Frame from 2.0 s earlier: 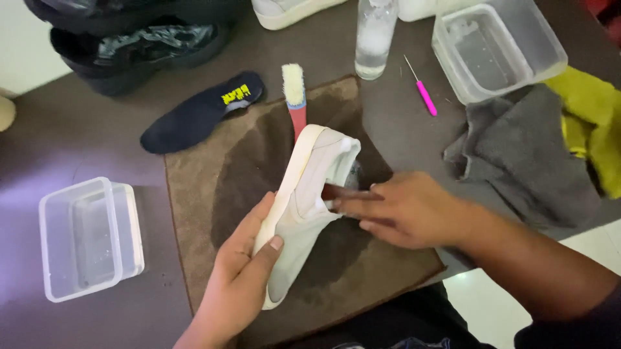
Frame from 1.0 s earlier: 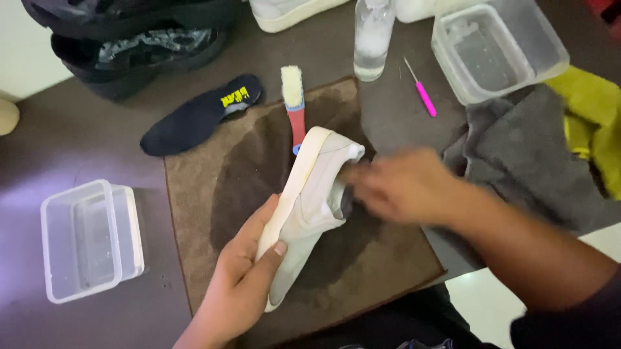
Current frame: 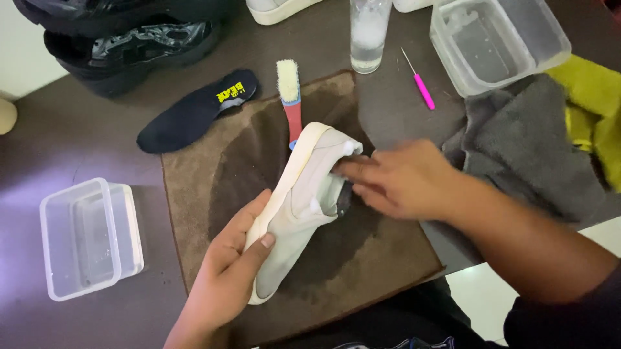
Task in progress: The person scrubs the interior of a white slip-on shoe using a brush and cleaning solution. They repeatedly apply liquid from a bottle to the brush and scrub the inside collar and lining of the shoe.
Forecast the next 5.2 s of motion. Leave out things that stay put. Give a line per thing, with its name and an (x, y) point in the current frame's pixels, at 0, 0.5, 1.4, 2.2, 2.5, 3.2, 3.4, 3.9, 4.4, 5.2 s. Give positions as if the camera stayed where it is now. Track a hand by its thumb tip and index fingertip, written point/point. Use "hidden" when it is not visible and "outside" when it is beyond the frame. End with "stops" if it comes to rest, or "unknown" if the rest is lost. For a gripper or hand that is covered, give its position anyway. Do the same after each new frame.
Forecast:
brown wooden shoe brush: (355, 165) (340, 195) (344, 202) (361, 164) (352, 174) (363, 162) (346, 198) (339, 190) (357, 164) (343, 197)
right hand: (357, 189)/(339, 167) (349, 221)/(328, 201) (347, 235)/(327, 211) (361, 188)/(346, 170) (358, 200)/(337, 180) (360, 185)/(349, 168) (353, 224)/(332, 204) (348, 216)/(322, 191) (360, 186)/(344, 169) (348, 231)/(321, 204)

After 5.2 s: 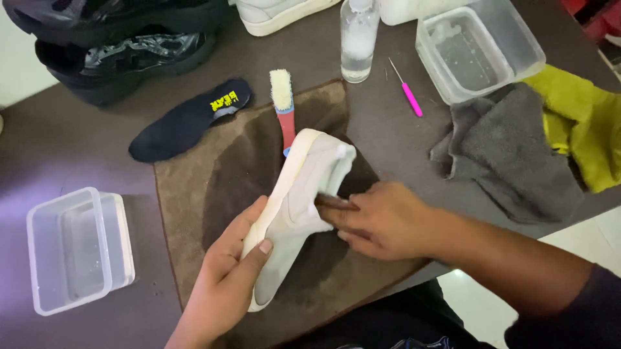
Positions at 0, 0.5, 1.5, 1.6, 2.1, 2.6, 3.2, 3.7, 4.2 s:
brown wooden shoe brush: (338, 203) (352, 169) (344, 180) (340, 200) (346, 176) (346, 179) (351, 173) (338, 205) (350, 169)
right hand: (343, 236)/(316, 209) (351, 196)/(331, 174) (346, 209)/(321, 184) (344, 231)/(320, 211) (346, 201)/(328, 182) (347, 205)/(330, 187) (353, 199)/(332, 181) (342, 237)/(319, 216) (354, 197)/(334, 176)

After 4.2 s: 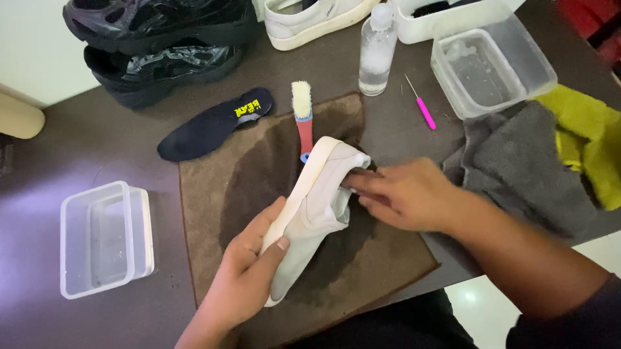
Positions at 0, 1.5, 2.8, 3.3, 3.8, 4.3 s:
brown wooden shoe brush: (363, 175) (365, 179) (350, 207) (362, 184) (363, 182) (351, 211)
right hand: (365, 202)/(347, 182) (364, 207)/(344, 186) (357, 240)/(336, 218) (370, 215)/(353, 196) (367, 207)/(349, 192) (356, 240)/(334, 220)

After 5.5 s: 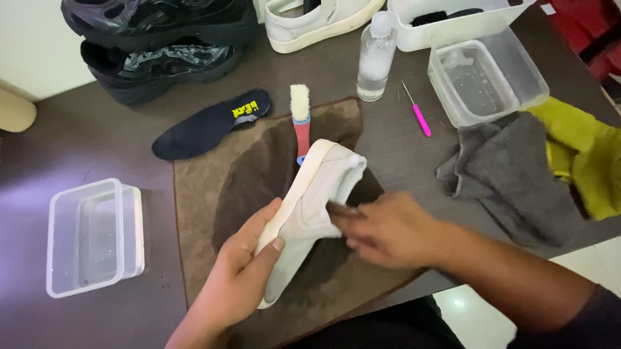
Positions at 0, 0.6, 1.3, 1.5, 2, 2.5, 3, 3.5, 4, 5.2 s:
brown wooden shoe brush: (345, 211) (347, 211) (351, 213) (349, 207) (368, 182) (349, 209) (346, 211) (356, 189) (359, 186) (347, 212)
right hand: (350, 243)/(329, 223) (350, 244)/(333, 224) (354, 243)/(335, 222) (359, 234)/(345, 221) (369, 208)/(352, 187) (353, 237)/(336, 221) (349, 244)/(333, 226) (361, 216)/(345, 197) (365, 211)/(348, 195) (361, 240)/(331, 223)

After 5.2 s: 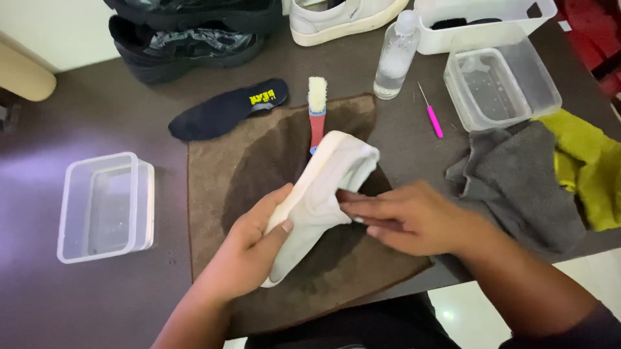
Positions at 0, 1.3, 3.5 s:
white slip-on shoe: (313, 206) (305, 212) (284, 222)
brown wooden shoe brush: (359, 200) (409, 153) (391, 150)
yellow-green cloth: (587, 160) (587, 160) (550, 127)
left hand: (288, 222)/(293, 188) (270, 218)/(286, 190) (248, 230)/(264, 204)
right hand: (370, 229)/(343, 210) (401, 194)/(405, 180) (558, 135)/(618, 93)

